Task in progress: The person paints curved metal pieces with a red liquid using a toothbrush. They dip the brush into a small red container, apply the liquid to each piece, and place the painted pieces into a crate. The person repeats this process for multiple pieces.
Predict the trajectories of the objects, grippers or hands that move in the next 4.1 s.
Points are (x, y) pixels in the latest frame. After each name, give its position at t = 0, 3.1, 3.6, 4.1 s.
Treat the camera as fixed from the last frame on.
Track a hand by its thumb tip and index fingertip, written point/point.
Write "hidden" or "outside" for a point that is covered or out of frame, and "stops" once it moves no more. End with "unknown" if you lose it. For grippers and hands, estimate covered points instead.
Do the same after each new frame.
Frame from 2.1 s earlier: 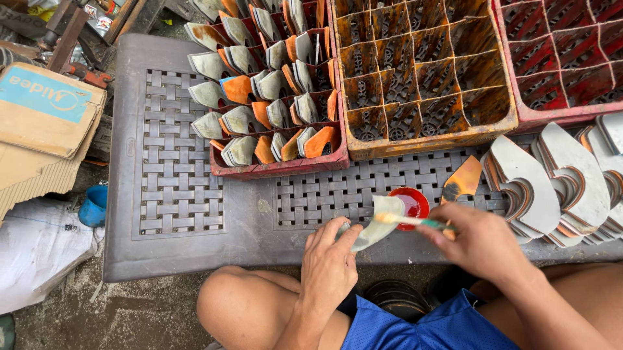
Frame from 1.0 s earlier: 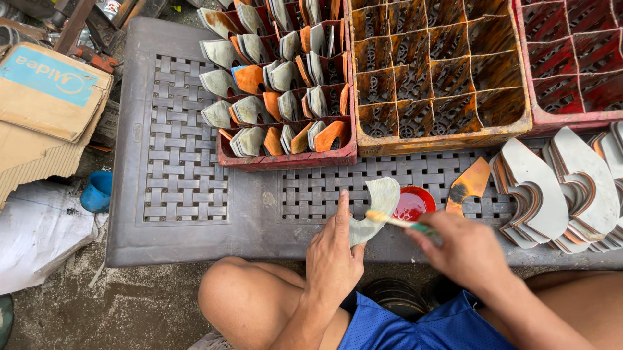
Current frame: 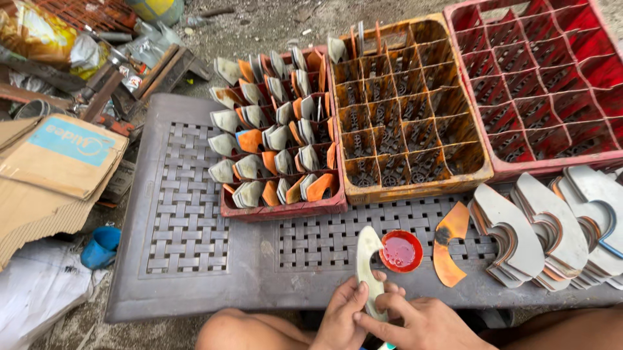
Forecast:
green and white toothbrush: (387, 345) outside (386, 13) (388, 22)
pale gray curved metal piece: (366, 269) (388, 35) stops
right hand: (392, 336)/(365, 313) (392, 28)/outside (392, 32)/(394, 30) (390, 32)/(390, 13)

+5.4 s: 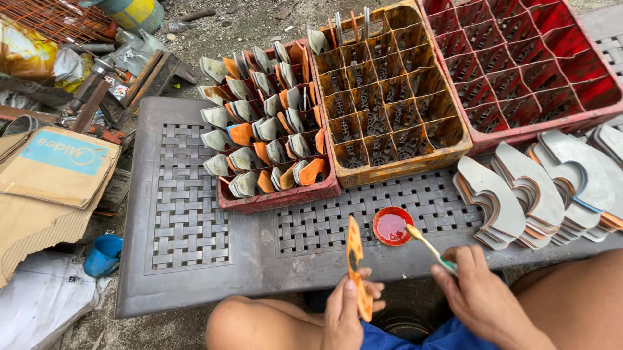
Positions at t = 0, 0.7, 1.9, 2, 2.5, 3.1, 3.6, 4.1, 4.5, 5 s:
green and white toothbrush: (432, 250) (401, 234) (457, 180) (425, 194) (408, 191) (389, 217) (423, 179) (417, 211) (415, 198) (394, 220)
orange curved metal piece: (354, 262) (378, 281) (339, 215) (354, 211) (367, 206) (370, 207) (368, 214) (363, 210) (365, 212) (371, 215)
left hand: (351, 282)/(372, 274) (368, 284)/(390, 288) (328, 236)/(340, 232) (351, 233)/(356, 232) (368, 235)/(369, 238) (370, 240)/(370, 242) (366, 245)/(367, 244) (359, 242)/(362, 241) (362, 242)/(363, 244) (348, 257)/(367, 247)
right hand: (434, 275)/(448, 256) (428, 248)/(416, 234) (475, 205)/(465, 186) (445, 213)/(441, 192) (420, 222)/(412, 205) (410, 228)/(404, 207) (432, 204)/(429, 187) (441, 225)/(428, 208) (438, 225)/(427, 206) (419, 237)/(409, 219)

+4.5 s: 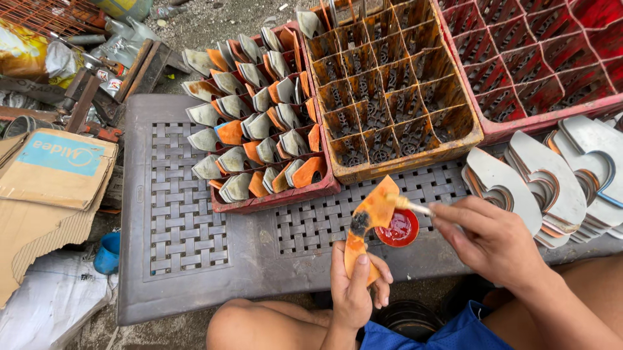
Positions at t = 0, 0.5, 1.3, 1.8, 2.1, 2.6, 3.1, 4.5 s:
green and white toothbrush: (417, 207) (394, 230) (377, 273) (392, 233) (402, 222) (427, 201) (436, 212) (408, 249)
orange curved metal piece: (361, 225) (367, 230) (370, 237) (368, 236) (362, 232) (357, 230) (339, 223) (337, 226)
left hand: (360, 255)/(362, 256) (343, 276)/(366, 259) (322, 283)/(367, 261) (323, 282)/(365, 260) (321, 277)/(360, 259) (325, 268)/(356, 260) (320, 267)/(334, 247) (342, 261)/(334, 244)
right hand: (443, 237)/(429, 216) (421, 249)/(410, 229) (416, 278)/(395, 263) (418, 263)/(403, 244) (418, 248)/(409, 228) (428, 226)/(425, 204) (452, 225)/(454, 199) (428, 252)/(429, 250)

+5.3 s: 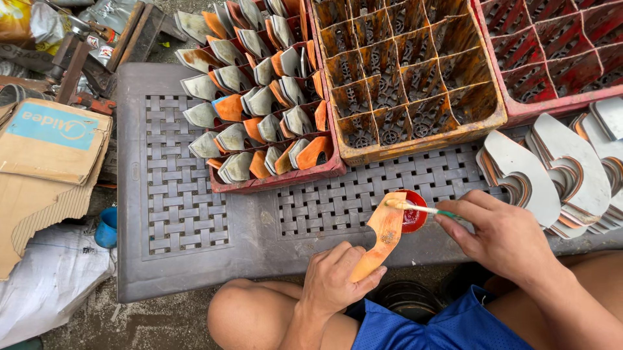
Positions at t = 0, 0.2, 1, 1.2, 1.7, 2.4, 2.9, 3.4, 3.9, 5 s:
green and white toothbrush: (422, 209) (413, 255) (396, 235) (420, 207) (385, 244) (430, 195) (402, 236) (379, 266) (393, 241) (422, 228)
orange curved metal piece: (387, 234) (387, 236) (384, 236) (382, 232) (383, 232) (383, 232) (371, 228) (373, 227) (372, 226) (393, 242)
left hand: (383, 270)/(363, 257) (382, 270)/(362, 257) (380, 269)/(361, 259) (378, 266)/(357, 258) (379, 266)/(359, 259) (377, 268)/(359, 256) (388, 284)/(347, 238) (384, 273)/(339, 224) (387, 273)/(342, 225) (388, 279)/(359, 237)
right hand: (437, 231)/(436, 212) (436, 256)/(426, 239) (424, 248)/(424, 234) (430, 234)/(431, 221) (417, 251)/(411, 232) (444, 218)/(446, 199) (425, 255)/(420, 236) (411, 271)/(405, 255) (413, 265)/(410, 250) (437, 236)/(439, 217)

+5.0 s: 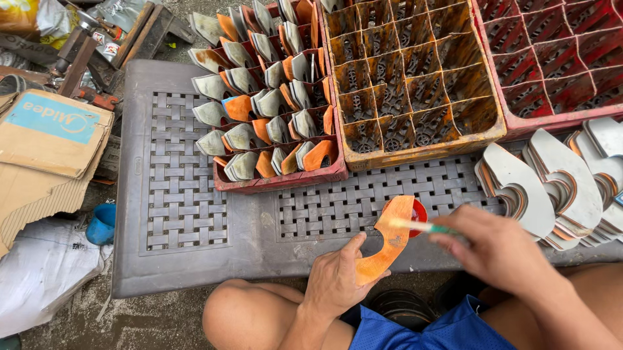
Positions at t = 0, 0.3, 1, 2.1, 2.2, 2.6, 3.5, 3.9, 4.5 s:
green and white toothbrush: (422, 227) (479, 196) (441, 230) (426, 209) (419, 229) (416, 241) (413, 238) (412, 218) (419, 212)
orange curved metal piece: (393, 240) (395, 243) (390, 233) (341, 227) (343, 227) (343, 227) (376, 263) (369, 259) (365, 258)
left hand: (387, 276)/(360, 234) (385, 277)/(361, 224) (412, 288)/(401, 237) (365, 251)/(359, 230) (366, 250)/(360, 230) (363, 247)/(360, 229) (372, 292)/(394, 273) (376, 295)/(390, 269) (375, 296)/(387, 269)
right hand: (437, 234)/(439, 216) (442, 231)/(463, 179) (396, 259)/(415, 228) (444, 231)/(445, 222) (436, 242)/(440, 230) (440, 252)/(439, 246) (427, 241)/(427, 226) (423, 237)/(429, 228) (426, 229)/(433, 222)

